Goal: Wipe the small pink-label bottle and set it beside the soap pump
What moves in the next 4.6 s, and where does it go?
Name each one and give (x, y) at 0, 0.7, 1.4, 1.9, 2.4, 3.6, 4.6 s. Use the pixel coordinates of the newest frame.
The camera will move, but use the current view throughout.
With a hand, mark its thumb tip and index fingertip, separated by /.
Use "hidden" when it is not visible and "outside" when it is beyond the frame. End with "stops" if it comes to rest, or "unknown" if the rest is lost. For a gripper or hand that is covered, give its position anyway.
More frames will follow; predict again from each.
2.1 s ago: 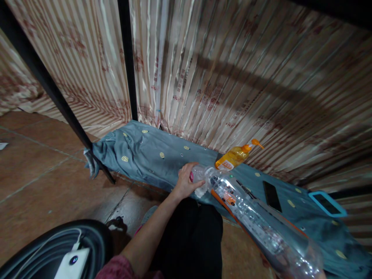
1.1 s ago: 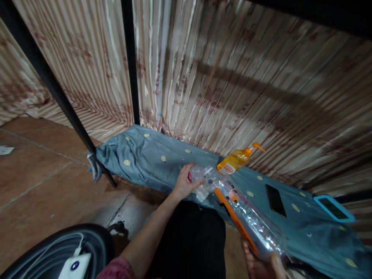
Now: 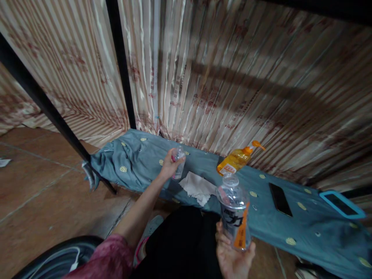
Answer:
large clear bottle with orange label: (235, 215) (237, 216) (236, 215) (223, 211) (177, 196) (166, 161) (166, 164)
small pink-label bottle: (178, 162) (179, 160) (201, 171) (200, 171) (198, 173) (198, 173) (204, 170)
black bottle cap: hidden hidden hidden hidden (222, 196) (217, 196) (214, 159)
left hand: (184, 157)/(178, 150) (187, 163)/(179, 148) (207, 180)/(200, 159) (205, 180)/(194, 160) (183, 210)/(178, 194) (173, 172)/(158, 154) (211, 175)/(206, 159)
right hand: (254, 242)/(228, 221) (254, 243)/(226, 221) (255, 246)/(226, 221) (241, 238)/(219, 220) (203, 214)/(184, 211) (215, 199)/(216, 191) (211, 164)/(209, 157)

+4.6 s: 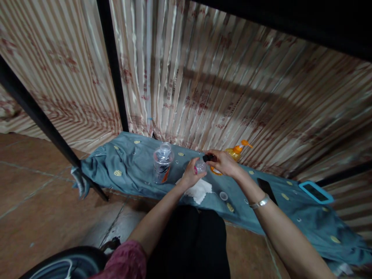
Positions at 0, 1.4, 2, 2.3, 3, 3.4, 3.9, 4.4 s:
right hand: (206, 163)/(204, 156) (202, 164)/(202, 160) (199, 163)/(203, 159) stops

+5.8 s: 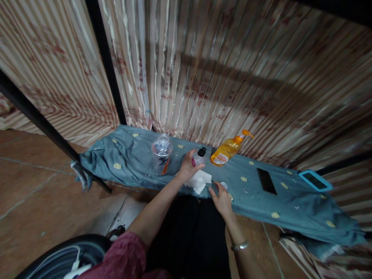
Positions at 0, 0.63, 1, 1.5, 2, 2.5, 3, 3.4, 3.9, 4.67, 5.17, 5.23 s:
large clear bottle with orange label: (162, 157) (162, 157) (162, 157) (164, 152) (169, 155) (168, 156) (168, 157) (168, 156) (161, 155) stops
small pink-label bottle: (197, 160) (197, 161) (189, 167) (189, 167) (189, 167) (189, 167) (189, 167) (189, 167) (189, 167) (194, 163) (199, 164) (201, 165)
white bottle cap: (224, 185) (222, 187) (218, 177) (172, 141) (170, 144) (171, 144) (171, 144) (171, 144) (163, 139) stops
white wiping cloth: (200, 181) (200, 181) (200, 181) (200, 181) (200, 181) (200, 181) (200, 181) (200, 181) (200, 181) (196, 185) (214, 171) (213, 167)
left hand: (203, 166)/(198, 151) (203, 167)/(196, 149) (182, 181)/(180, 169) (170, 152)/(161, 139) (177, 158)/(168, 143) (177, 159)/(168, 143) (176, 159)/(168, 144) (176, 159)/(168, 143) (166, 151)/(154, 138) (199, 173)/(188, 155) (202, 175)/(196, 159) (204, 176)/(197, 160)
right hand: (210, 187)/(213, 182) (219, 185)/(222, 184) (213, 181)/(218, 172) (171, 147)/(171, 135) (174, 150)/(171, 143) (169, 149)/(177, 147) (168, 148)/(177, 147) (168, 149)/(175, 147) (182, 168)/(187, 158) (192, 177)/(195, 173) (215, 168)/(214, 167) (214, 166)/(214, 163)

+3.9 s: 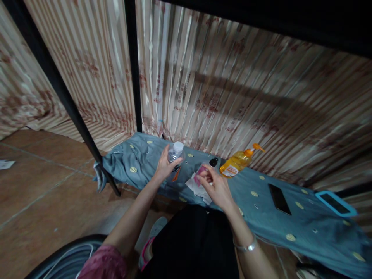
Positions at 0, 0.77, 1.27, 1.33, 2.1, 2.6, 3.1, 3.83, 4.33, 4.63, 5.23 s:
small pink-label bottle: (203, 173) (205, 172) (210, 173) (212, 175) (211, 181) (211, 186) (212, 192) (216, 188) (217, 192) (217, 188) (220, 193)
black bottle cap: (214, 162) (212, 161) (215, 163) (217, 165) (221, 167) (223, 168) (223, 176) (224, 177) (226, 178) (225, 174) (230, 179)
white wiping cloth: (199, 190) (205, 195) (224, 181) (223, 177) (214, 178) (221, 182) (213, 185) (216, 197) (219, 189) (217, 196) (224, 189)
left hand: (180, 158)/(170, 145) (210, 183)/(199, 163) (213, 184)/(207, 168) (215, 186)/(208, 169) unknown
right hand: (197, 176)/(201, 166) (202, 186)/(204, 183) (226, 178)/(225, 178) (226, 176)/(225, 174) (212, 165)/(213, 167) (215, 171)/(215, 169) (216, 174)/(220, 173) (213, 189)/(221, 183) (215, 181)/(223, 177) (210, 190)/(219, 184) (216, 181)/(227, 179)

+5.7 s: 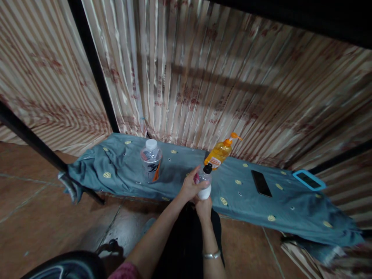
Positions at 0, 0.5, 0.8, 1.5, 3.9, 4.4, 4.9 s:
large clear bottle with orange label: (151, 162) (151, 162) (151, 162) (151, 162) (166, 170) (167, 171) (167, 173)
small pink-label bottle: (203, 181) (201, 180) (201, 181) (216, 168) stops
black bottle cap: (208, 168) (206, 169) (207, 169) (224, 156) stops
white bottle cap: (151, 144) (151, 144) (151, 144) (151, 144) (169, 156) stops
white wiping cloth: (204, 193) (205, 192) (205, 195) (221, 178) (172, 160) (167, 196) (167, 198)
left hand: (209, 185)/(202, 168) (207, 183)/(199, 169) (206, 189)/(197, 170) (217, 178)/(214, 159) (171, 176)/(163, 161) (172, 177)/(162, 161) (171, 179)/(159, 161)
right hand: (194, 189)/(200, 184) (193, 190)/(196, 186) (195, 195)/(198, 190) (213, 179)/(216, 179) (169, 167)/(175, 155) (174, 171)/(168, 173) (176, 171)/(169, 172)

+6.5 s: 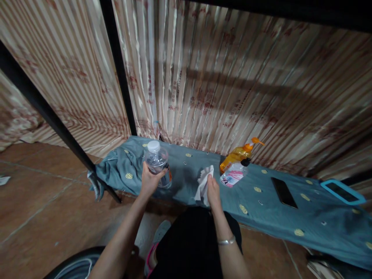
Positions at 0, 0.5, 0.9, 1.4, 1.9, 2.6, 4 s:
white wiping cloth: (203, 185) (207, 176) (175, 174) (211, 169) (178, 185) (190, 181) (190, 181)
right hand: (206, 175)/(203, 173) (198, 182)/(203, 174) (172, 183)/(171, 175) (204, 176)/(205, 170) (182, 201)/(174, 191) (205, 176)/(205, 173) (276, 192)/(295, 201)

